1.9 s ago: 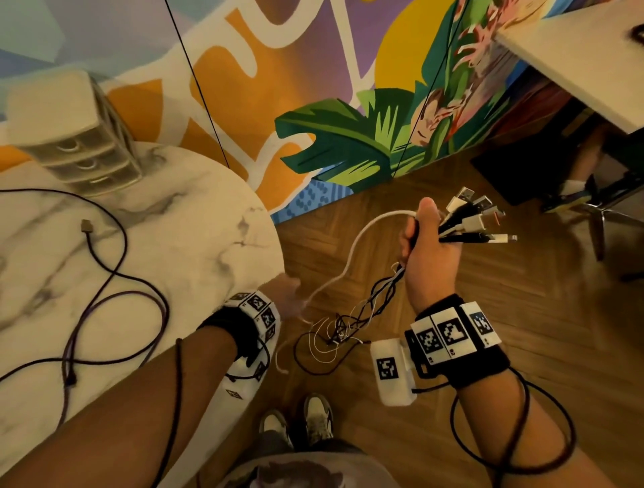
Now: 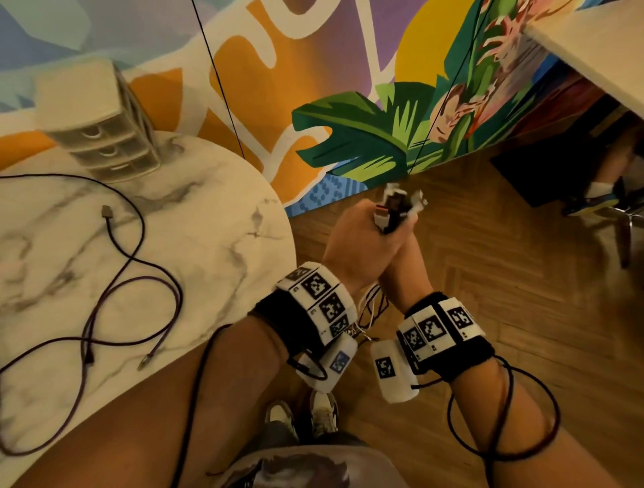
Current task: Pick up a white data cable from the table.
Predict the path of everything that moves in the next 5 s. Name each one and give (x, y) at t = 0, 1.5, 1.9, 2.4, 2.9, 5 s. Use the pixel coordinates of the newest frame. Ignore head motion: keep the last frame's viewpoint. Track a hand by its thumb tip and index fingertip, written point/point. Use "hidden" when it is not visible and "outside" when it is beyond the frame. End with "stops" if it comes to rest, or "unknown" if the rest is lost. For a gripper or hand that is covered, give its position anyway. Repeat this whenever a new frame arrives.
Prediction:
bundle of black and white data cables: (394, 211) (353, 160) (346, 126) (355, 107) (356, 164) (334, 225)
left hand: (413, 210)/(408, 227) (371, 168)/(361, 179) (353, 69)/(346, 87) (357, 28)/(356, 46) (365, 183)/(367, 177) (352, 221)/(347, 204)
right hand: (366, 240)/(358, 229) (333, 194)/(333, 201) (367, 277)/(376, 288) (382, 277)/(392, 300) (348, 251)/(349, 210) unknown

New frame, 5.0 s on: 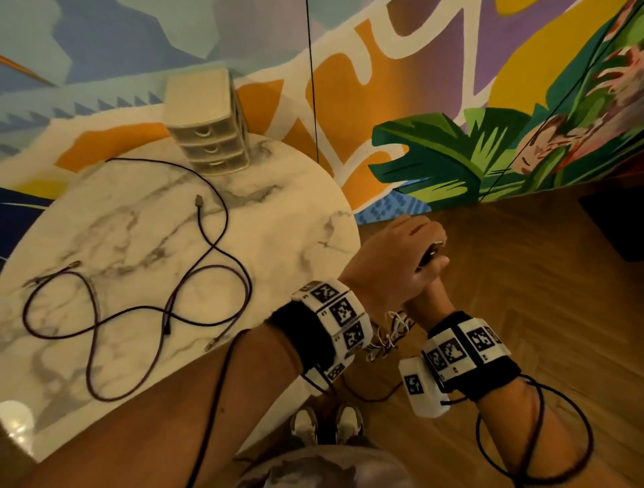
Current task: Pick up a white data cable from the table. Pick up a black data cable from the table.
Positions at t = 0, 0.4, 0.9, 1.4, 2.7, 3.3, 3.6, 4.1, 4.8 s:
bundle of black and white data cables: (427, 258) (377, 269) (332, 296) (357, 279) (387, 260) (402, 246) (453, 263) (410, 275) (439, 237)
dark reddish braided data cable: (153, 364) (169, 303) (154, 375) (126, 386) (234, 273) (306, 266) (358, 268) (377, 272) hidden
left hand: (448, 258)/(445, 240) (240, 315)/(224, 308) (299, 334)/(305, 321) (274, 323)/(273, 296) (200, 281)/(196, 289) (285, 266)/(282, 283) (279, 255)/(278, 253) (374, 259)/(389, 253) (421, 282)/(433, 249)

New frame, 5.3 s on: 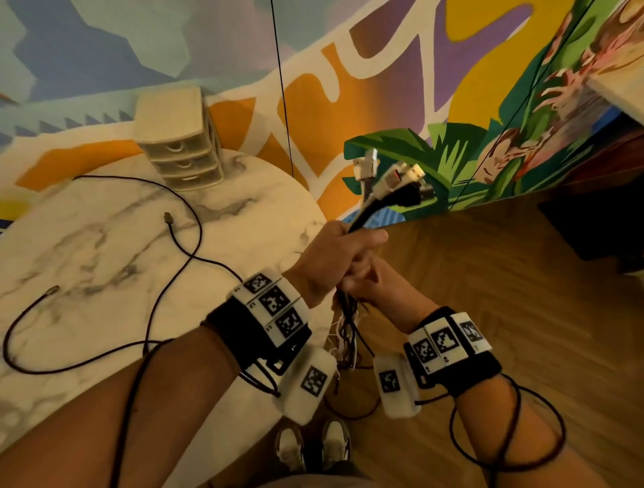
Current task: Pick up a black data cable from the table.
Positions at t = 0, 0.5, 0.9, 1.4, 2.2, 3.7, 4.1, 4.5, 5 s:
bundle of black and white data cables: (367, 211) (360, 195) (399, 244) (401, 225) (364, 172) (377, 255) (373, 257) (345, 283) (324, 308)
black data cable with metal plugs: (141, 343) (141, 343) (141, 343) (141, 343) (141, 343) (141, 343) (141, 343) (141, 343) (202, 354)
left hand: (383, 234)/(360, 262) (365, 185)/(339, 205) (393, 250)/(377, 264) (419, 222)/(406, 215) (375, 110)/(370, 124) (377, 281)/(386, 275) (352, 279)/(343, 281) (356, 281)/(347, 269) (191, 359)/(199, 339)
right hand: (328, 286)/(327, 282) (387, 314)/(399, 332) (389, 264)/(385, 280) (385, 302)/(406, 321) (402, 334)/(414, 360) (357, 265)/(338, 261) (338, 260)/(322, 279) (314, 299)/(313, 300) (300, 316)/(291, 348)

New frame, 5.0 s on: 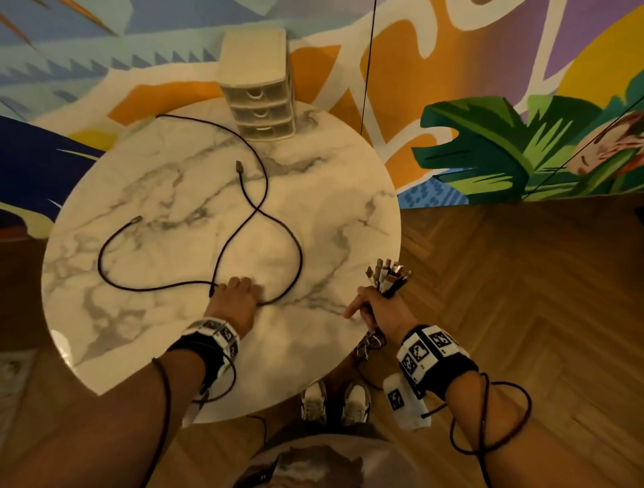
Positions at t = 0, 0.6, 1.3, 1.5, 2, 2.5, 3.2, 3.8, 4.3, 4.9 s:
bundle of black and white data cables: (386, 283) (375, 282) (405, 238) (387, 261) (416, 258) (431, 252) (512, 260) (583, 284) (585, 249) (502, 211)
black data cable with metal plugs: (264, 303) (344, 334) (348, 396) (367, 399) (382, 381) (334, 377) (393, 266) (449, 357) hidden hidden
left hand: (251, 304)/(258, 287) (323, 276)/(332, 284) (358, 263)/(359, 278) (374, 227)/(384, 235) (403, 243)/(409, 238) (305, 302)/(297, 299) (391, 232)/(390, 257) (393, 360)/(384, 360) (544, 288)/(557, 260) (517, 218)/(494, 236)
right hand: (361, 285)/(348, 315) (347, 282)/(349, 309) (373, 236)/(377, 263) (354, 267)/(364, 289) (375, 263)/(380, 284) (391, 242)/(392, 274) (485, 229)/(479, 267) (548, 248)/(541, 286) (527, 216)/(514, 251) (419, 290)/(434, 305)

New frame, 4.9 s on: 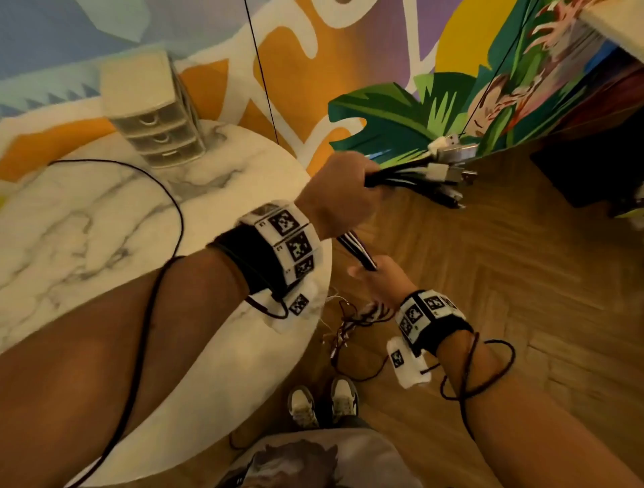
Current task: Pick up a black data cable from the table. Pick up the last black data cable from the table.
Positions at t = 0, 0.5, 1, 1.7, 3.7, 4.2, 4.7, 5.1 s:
bundle of black and white data cables: (387, 178) (397, 237) (412, 176) (363, 122) (348, 213) (320, 248) (315, 269) (290, 265)
thin black data cable: (179, 210) (179, 210) (179, 210) (179, 210) (179, 210) (179, 210) (180, 213) (191, 223)
left hand: (393, 181)/(373, 200) (398, 238)/(377, 245) (426, 174)/(412, 197) (360, 71)/(355, 113) (341, 195)/(326, 181) (324, 219)/(319, 210) (204, 330)/(195, 335) (287, 335)/(273, 338)
right hand: (349, 269)/(363, 278) (384, 259)/(394, 268) (372, 271)/(400, 278) (390, 286)/(401, 305) (319, 219)/(317, 246) (296, 259)/(294, 271) (293, 278)/(271, 300) (271, 277)/(272, 299)

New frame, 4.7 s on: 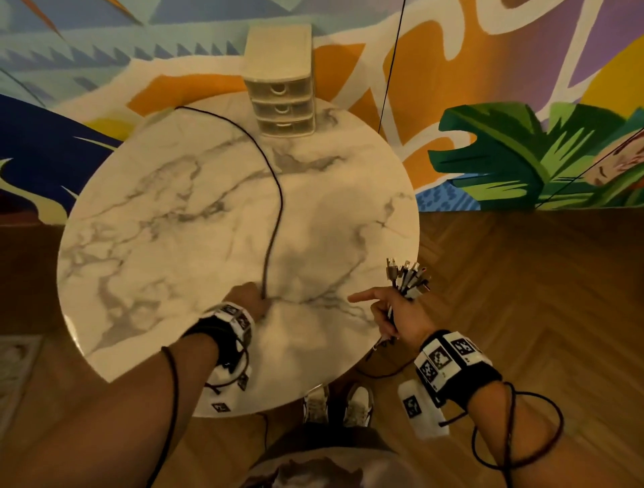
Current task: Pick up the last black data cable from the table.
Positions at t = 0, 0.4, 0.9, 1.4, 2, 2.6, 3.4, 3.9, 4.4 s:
bundle of black and white data cables: (404, 284) (382, 272) (397, 283) (432, 230) (443, 262) (435, 286) (501, 255) (511, 216) (519, 152)
thin black data cable: (279, 185) (294, 200) (324, 253) (419, 285) (395, 294) (404, 267) hidden hidden hidden
left hand: (273, 303)/(261, 304) (359, 341)/(346, 339) (325, 217)/(333, 225) (386, 305)/(396, 315) (408, 275)/(415, 288) (408, 240)/(411, 247) (469, 314)/(481, 275) (548, 229)/(502, 251) (580, 150)/(538, 179)
right hand: (379, 286)/(350, 300) (357, 277)/(355, 301) (374, 281)/(354, 301) (404, 234)/(409, 257) (420, 257)/(402, 272) (405, 284)/(400, 316) (464, 242)/(463, 269) (469, 285)/(457, 260) (455, 307)/(469, 329)

